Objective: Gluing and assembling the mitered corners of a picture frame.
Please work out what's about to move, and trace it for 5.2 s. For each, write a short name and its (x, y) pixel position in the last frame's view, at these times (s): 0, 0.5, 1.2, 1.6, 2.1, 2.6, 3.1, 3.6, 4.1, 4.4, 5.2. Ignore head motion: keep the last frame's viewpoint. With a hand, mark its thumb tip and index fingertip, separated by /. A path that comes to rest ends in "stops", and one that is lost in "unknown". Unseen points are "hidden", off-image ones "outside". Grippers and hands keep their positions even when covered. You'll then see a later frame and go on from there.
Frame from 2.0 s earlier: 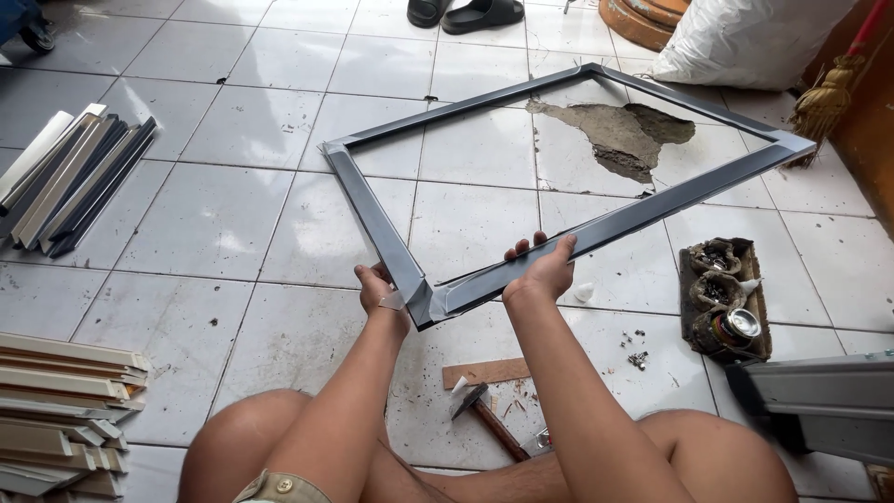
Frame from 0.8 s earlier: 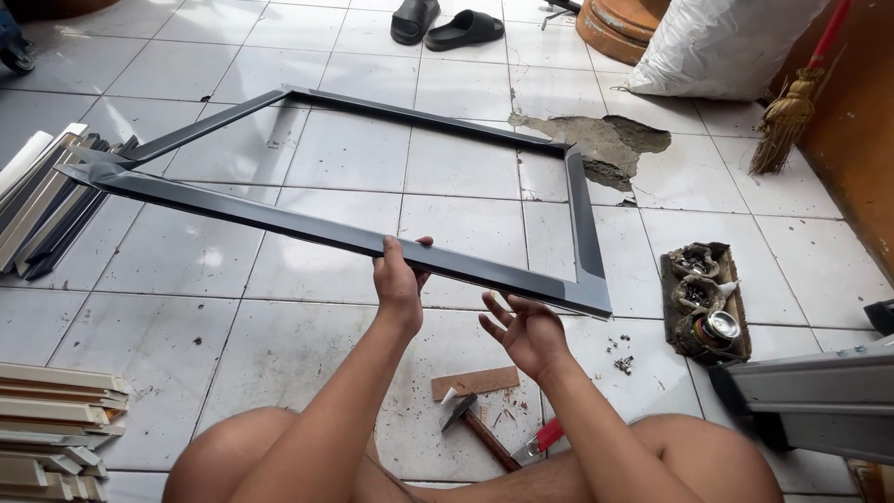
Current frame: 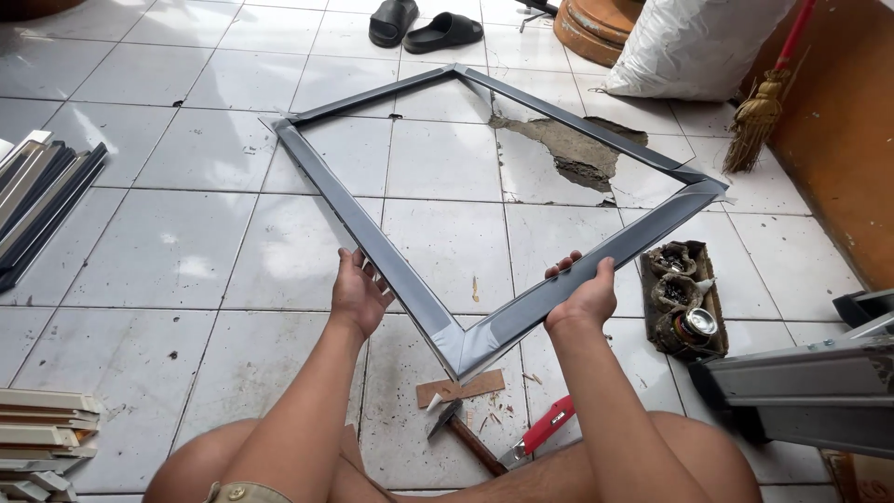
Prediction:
black picture frame: (482, 196) (425, 162) (378, 172) (420, 185) (411, 183) (436, 147) (447, 165) (456, 172) (538, 140) (590, 135) (624, 96)
left hand: (339, 250)/(369, 239) (411, 256)/(409, 232) (317, 246)/(281, 247) (313, 238)/(299, 234) (328, 255)/(361, 252) (326, 230)/(367, 225) (317, 197)/(364, 205) (350, 190)/(371, 218) (465, 212)/(454, 222) (525, 217)/(495, 218) (754, 79)/outside
right hand: (617, 263)/(589, 256) (456, 249)/(442, 248) (575, 275)/(505, 273) (540, 249)/(503, 254) (512, 243)/(494, 247) (536, 218)/(514, 223) (555, 212)/(536, 232) (556, 211)/(540, 236) (601, 197)/(584, 217) (637, 182)/(619, 201) (592, 197)/(594, 198)

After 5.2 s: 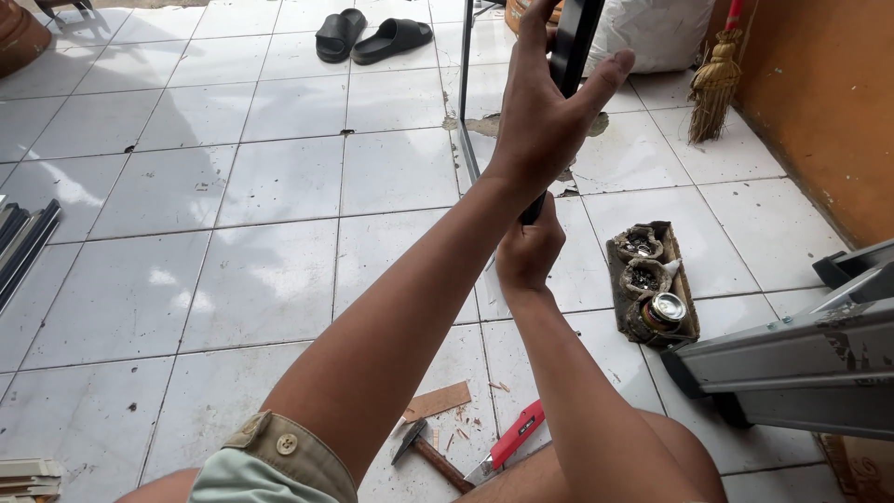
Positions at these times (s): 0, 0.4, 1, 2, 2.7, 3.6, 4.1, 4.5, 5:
black picture frame: (517, 98) (412, 144) (289, 166) (275, 172) (280, 175) stops
small white glue bottle: (512, 304) (512, 304) (505, 296) (459, 316) (460, 315) (460, 315) (460, 318) (460, 319) (469, 320)
left hand: (625, 70)/outside (398, 95)/(346, 47) (256, 183)/(214, 160) (238, 207)/(203, 203) stops
right hand: (513, 200)/(516, 200) (503, 256)/(506, 223) (495, 296)/(494, 291) (451, 330)/(457, 323) (450, 329)/(455, 321) (449, 328)/(454, 323) (453, 333)/(456, 329) (454, 333)/(456, 329) (460, 330)/(464, 328)

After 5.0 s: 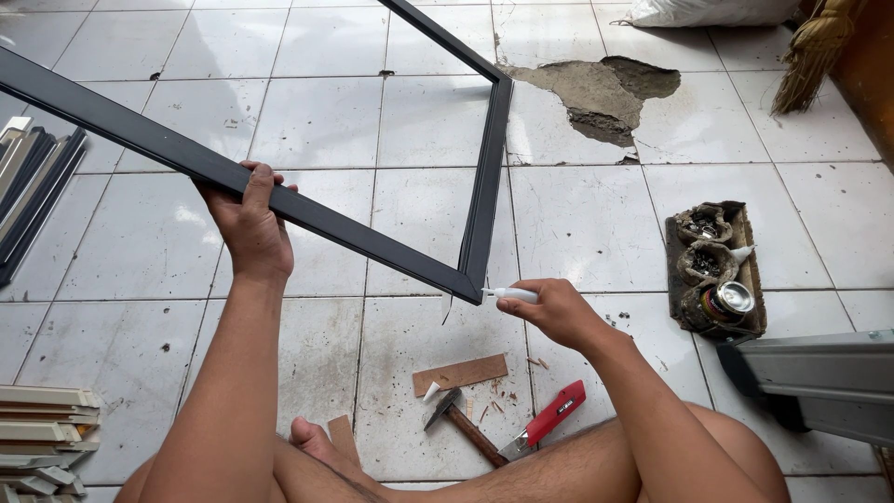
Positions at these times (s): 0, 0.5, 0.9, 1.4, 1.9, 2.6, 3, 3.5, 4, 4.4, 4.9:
black picture frame: (314, 133) (299, 136) (288, 137) (287, 136) (287, 134) (289, 131) (289, 128) (282, 129) (290, 127) (309, 134) (337, 146)
small white glue bottle: (514, 295) (572, 273) (565, 275) stops
left hand: (262, 164)/(224, 160) (264, 166)/(230, 166) (265, 167)/(232, 169) (262, 168)/(228, 170) (268, 170)/(233, 169) (273, 171)/(236, 162) (273, 170)/(238, 161) (280, 170)/(241, 156) (268, 168)/(232, 156) (253, 180)/(225, 170) (294, 209)/(270, 196)
right hand: (503, 305)/(504, 302) (564, 277)/(573, 265) (459, 298)/(474, 301) (457, 296)/(460, 297) (460, 285)/(471, 275) (454, 276)/(504, 269) (488, 269)/(511, 267) (516, 262)/(528, 253) (508, 223)/(485, 233) (506, 214)/(498, 219) (513, 227)/(513, 233)

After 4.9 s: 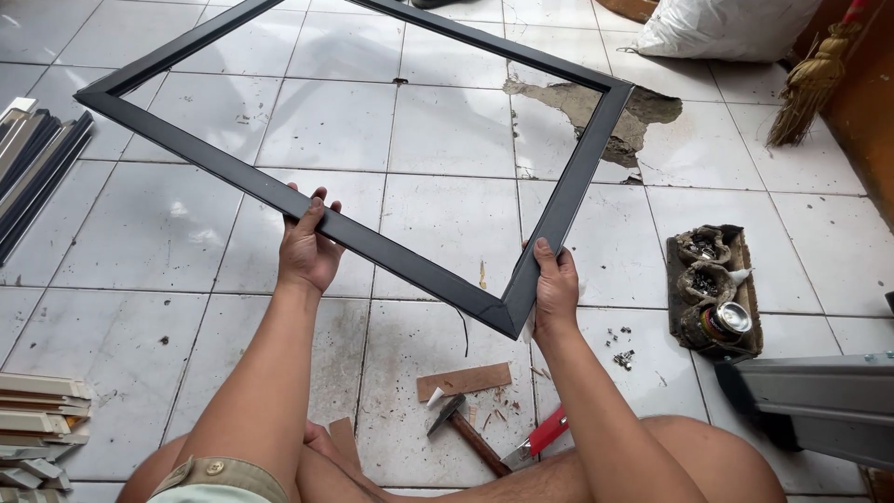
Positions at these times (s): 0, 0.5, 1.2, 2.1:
black picture frame: (370, 140) (391, 154) (397, 161) (375, 173)
narrow brown board strip: (464, 381) (464, 381) (464, 381) (477, 399)
left hand: (318, 200)/(292, 184) (323, 206)/(315, 203) (403, 276)/(411, 290) (415, 306)/(403, 315)
right hand: (542, 241)/(540, 247) (533, 242)/(533, 247) (512, 250)/(512, 251) (524, 402)/(519, 387)

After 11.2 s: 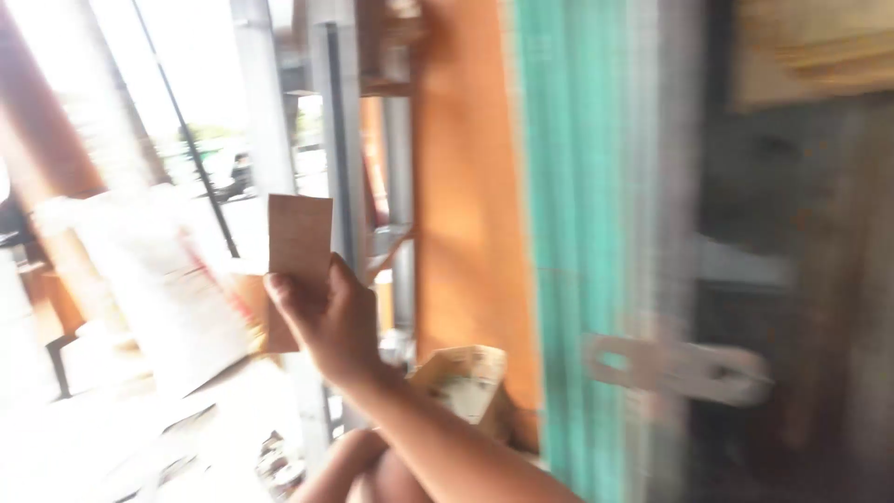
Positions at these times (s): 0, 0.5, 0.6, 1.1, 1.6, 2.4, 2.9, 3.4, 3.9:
wide brown board piece: (298, 265) (5, 428) outside outside outside outside outside outside outside
right hand: (265, 284)/(300, 290) outside/(24, 431) outside outside outside outside outside outside outside

